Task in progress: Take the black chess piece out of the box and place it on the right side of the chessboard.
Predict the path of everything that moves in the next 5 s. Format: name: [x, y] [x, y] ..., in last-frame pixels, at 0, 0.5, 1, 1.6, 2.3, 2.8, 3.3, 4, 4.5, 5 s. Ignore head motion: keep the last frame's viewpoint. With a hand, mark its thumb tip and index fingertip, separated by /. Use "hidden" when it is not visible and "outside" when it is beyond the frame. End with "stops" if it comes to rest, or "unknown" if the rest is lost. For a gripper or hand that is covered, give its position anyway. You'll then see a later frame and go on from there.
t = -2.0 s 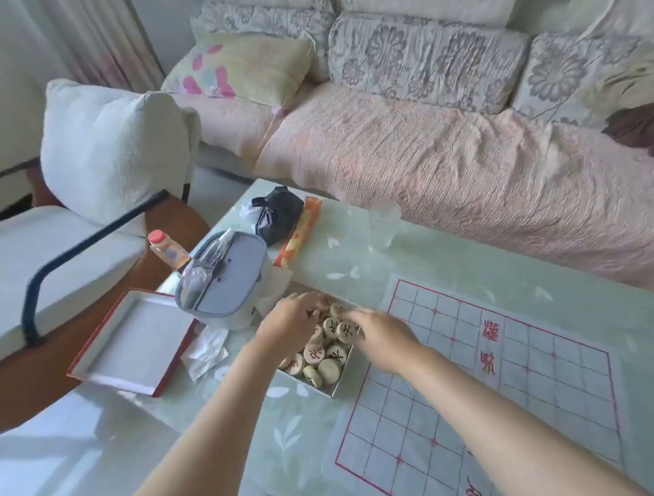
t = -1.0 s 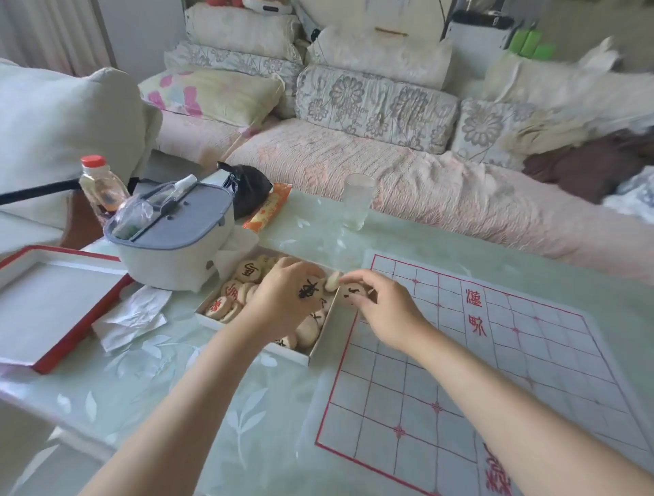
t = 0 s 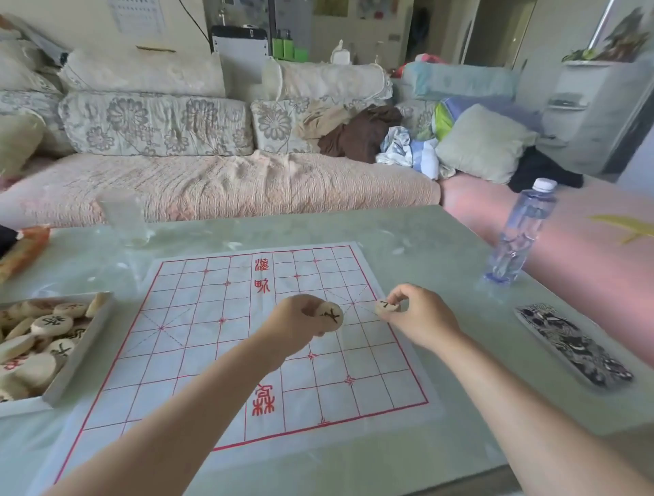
round wooden chess piece with black 車 character: [329, 315] [361, 330] [431, 383] hidden hidden hidden hidden hidden hidden [426, 398]
round wooden chess piece with black 将 character: hidden hidden hidden hidden hidden [44, 327] [53, 321] [66, 312] [294, 304] [378, 291]
round wooden chess piece with black 車 character: hidden hidden hidden hidden hidden hidden outside [11, 341] [246, 334] [300, 326]
left hand: [332, 324]/[330, 313] [365, 335]/[354, 331] [375, 391]/[375, 366] [310, 382]/[311, 369] outside/[20, 348] [12, 357]/[22, 345] outside outside/[27, 310] [238, 319]/[255, 310] [295, 326]/[300, 311]
right hand: [378, 308]/[393, 309] [356, 356]/[355, 332] [425, 405]/[436, 384] [363, 373]/[362, 368] [77, 351]/[58, 343] [56, 345]/[39, 342] [37, 319]/[12, 316] [43, 317]/[66, 308] [280, 310]/[294, 304] [375, 295]/[381, 293]

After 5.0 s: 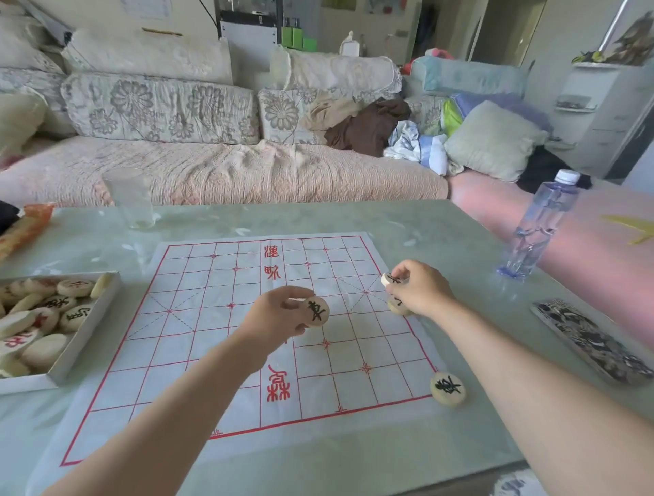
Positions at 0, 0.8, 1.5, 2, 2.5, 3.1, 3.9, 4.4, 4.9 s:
round wooden chess piece with black 車 character: [316, 311] [322, 300] [357, 231] stops
round wooden chess piece with black 馬 character: [77, 316] [77, 316] [77, 316] [77, 316] [74, 313] [71, 310] outside outside [168, 294]
round wooden chess piece with black 馬 character: hidden hidden hidden hidden hidden hidden outside outside [86, 305]
left hand: [310, 311]/[315, 296] [308, 295]/[305, 294] [269, 306]/[260, 280] [260, 300]/[253, 276] [133, 281]/[134, 260] outside/[15, 303] outside outside [63, 305]/[87, 281]
right hand: [389, 284]/[395, 282] [308, 312]/[317, 301] [352, 229]/[357, 228] [338, 231]/[338, 226] [147, 267]/[147, 262] [58, 316]/[68, 305] outside outside [156, 289]/[163, 279]

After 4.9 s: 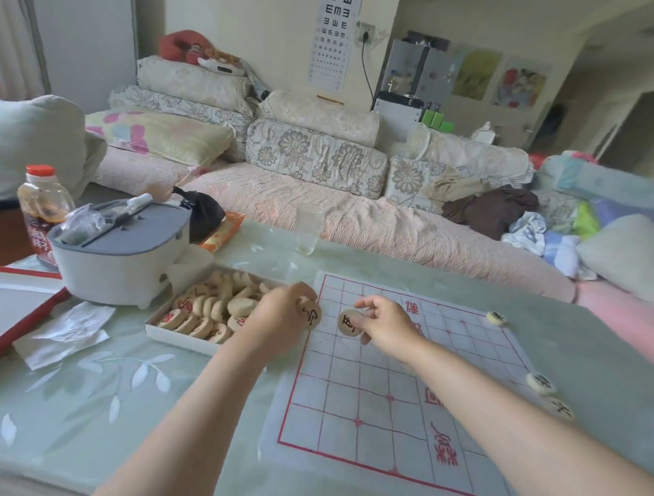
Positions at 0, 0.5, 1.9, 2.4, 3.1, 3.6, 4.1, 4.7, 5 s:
round wooden chess piece with black 馬 character: [350, 322] [467, 410] [607, 472] [605, 477] [602, 484] [602, 484] hidden hidden hidden
round wooden chess piece with black 馬 character: [310, 313] [434, 396] [485, 425] [523, 420] [521, 338] [514, 335] [507, 332] stops
left hand: [297, 308]/[314, 294] [428, 380]/[447, 374] [488, 412]/[494, 408] [536, 414]/[521, 409] [452, 375]/[435, 343] [449, 373]/[434, 343] [397, 328]/[390, 313] [248, 309]/[254, 291] [246, 301]/[248, 294]
right hand: [352, 316]/[355, 309] [475, 395]/[473, 395] [611, 481]/[626, 479] [532, 440]/[543, 422] [512, 340]/[522, 339] [503, 327]/[510, 329] [426, 308]/[420, 309] [281, 299]/[268, 290] [269, 304]/[249, 290]

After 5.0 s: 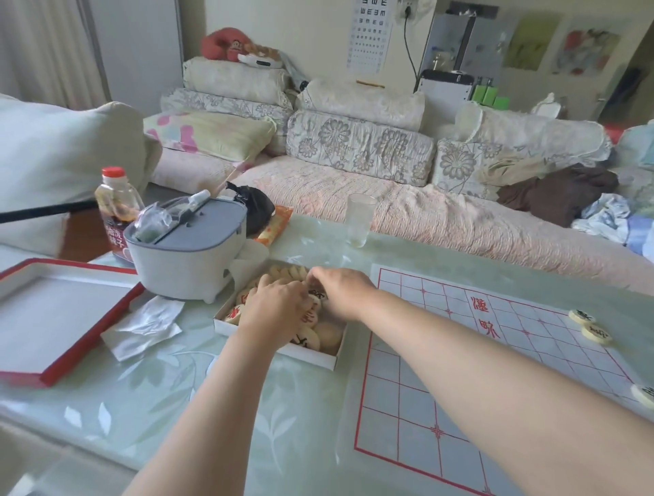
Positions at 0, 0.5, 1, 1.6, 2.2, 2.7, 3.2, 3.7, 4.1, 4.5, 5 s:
round wooden chess piece with black 炮 character: [318, 292] [320, 294] [320, 281] [302, 301] [407, 312] [591, 404] [598, 430] [582, 383] [556, 320] [544, 315] [546, 318]
round wooden chess piece with black 象 character: hidden hidden hidden [279, 271] [372, 289] [547, 401] [551, 413] [538, 386] [504, 370] [506, 369] [534, 369]
left hand: [307, 297]/[308, 290] [303, 281]/[303, 283] [285, 272]/[288, 256] [270, 275]/[284, 253] [366, 288]/[375, 271] [540, 389]/[556, 378] [564, 407]/[557, 381] [543, 401]/[543, 364] [514, 380]/[504, 351] [516, 384]/[506, 352] [552, 389]/[540, 351]
right hand: [328, 299]/[308, 285] [320, 297]/[312, 282] [312, 290]/[312, 268] [293, 301]/[310, 294] [403, 309]/[424, 309] [598, 404]/[625, 412] [613, 440]/[626, 432] [586, 382]/[591, 380] [554, 318]/[561, 317] [551, 315]/[547, 311] [543, 363]/[537, 358]

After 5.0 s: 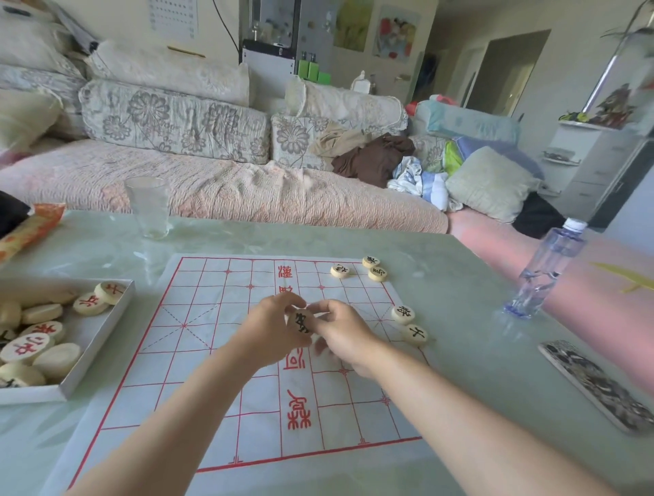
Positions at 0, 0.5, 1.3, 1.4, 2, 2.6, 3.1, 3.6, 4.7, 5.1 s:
round wooden chess piece with black 象 character: [300, 322] [308, 316] [381, 282] stops
round wooden chess piece with black 卒 character: hidden hidden hidden hidden hidden hidden hidden outside [305, 345] [319, 358]
round wooden chess piece with black 卒 character: hidden hidden hidden hidden hidden hidden hidden outside [248, 357] [275, 369]
left hand: [312, 336]/[305, 305] [296, 308]/[293, 301] [296, 336]/[298, 316] [296, 336]/[298, 315] [220, 307]/[222, 293] outside outside outside [239, 339]/[256, 329] [279, 351]/[288, 350]
right hand: [306, 315]/[306, 312] [296, 329]/[300, 310] [374, 287]/[384, 285] [374, 283]/[382, 287] [244, 296]/[245, 303] [22, 329]/[4, 321] outside outside [313, 323]/[299, 330] [306, 366]/[305, 340]

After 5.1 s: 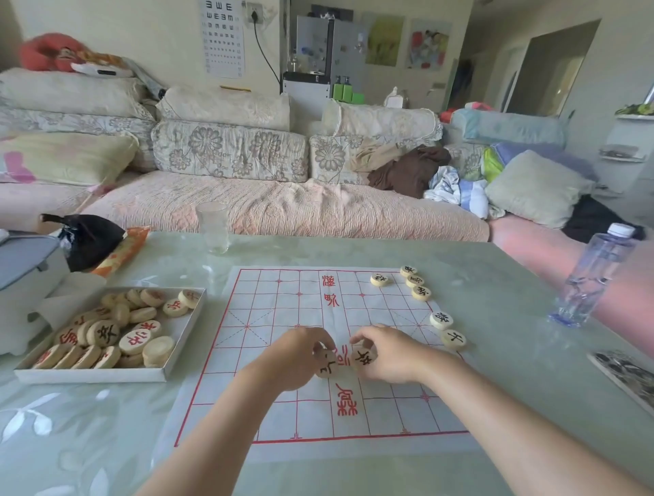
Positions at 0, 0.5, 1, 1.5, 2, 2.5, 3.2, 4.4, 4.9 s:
round wooden chess piece with black 卒 character: [363, 356] [364, 283] [354, 270] stops
round wooden chess piece with black 卒 character: [325, 363] [315, 330] [304, 326] [318, 316] [320, 321] [360, 296] [359, 288] [319, 297] [319, 297]
round wooden chess piece with black 卒 character: [103, 333] [103, 333] [103, 333] [103, 333] [103, 333] [103, 333] [103, 333] [101, 330] [98, 319]
left hand: [328, 348]/[335, 347] [314, 318]/[321, 317] [308, 317]/[312, 315] [317, 308]/[315, 301] [318, 321]/[317, 314] [309, 329]/[305, 311] [306, 334]/[301, 317] [83, 343]/[95, 318] [80, 319]/[88, 303]
right hand: [351, 362]/[349, 340] [357, 282]/[363, 277] [350, 269]/[355, 265] [331, 302]/[320, 301] [316, 331]/[319, 314] [353, 298]/[362, 295] [355, 291]/[353, 288] [98, 335]/[95, 311] [92, 313]/[93, 312]

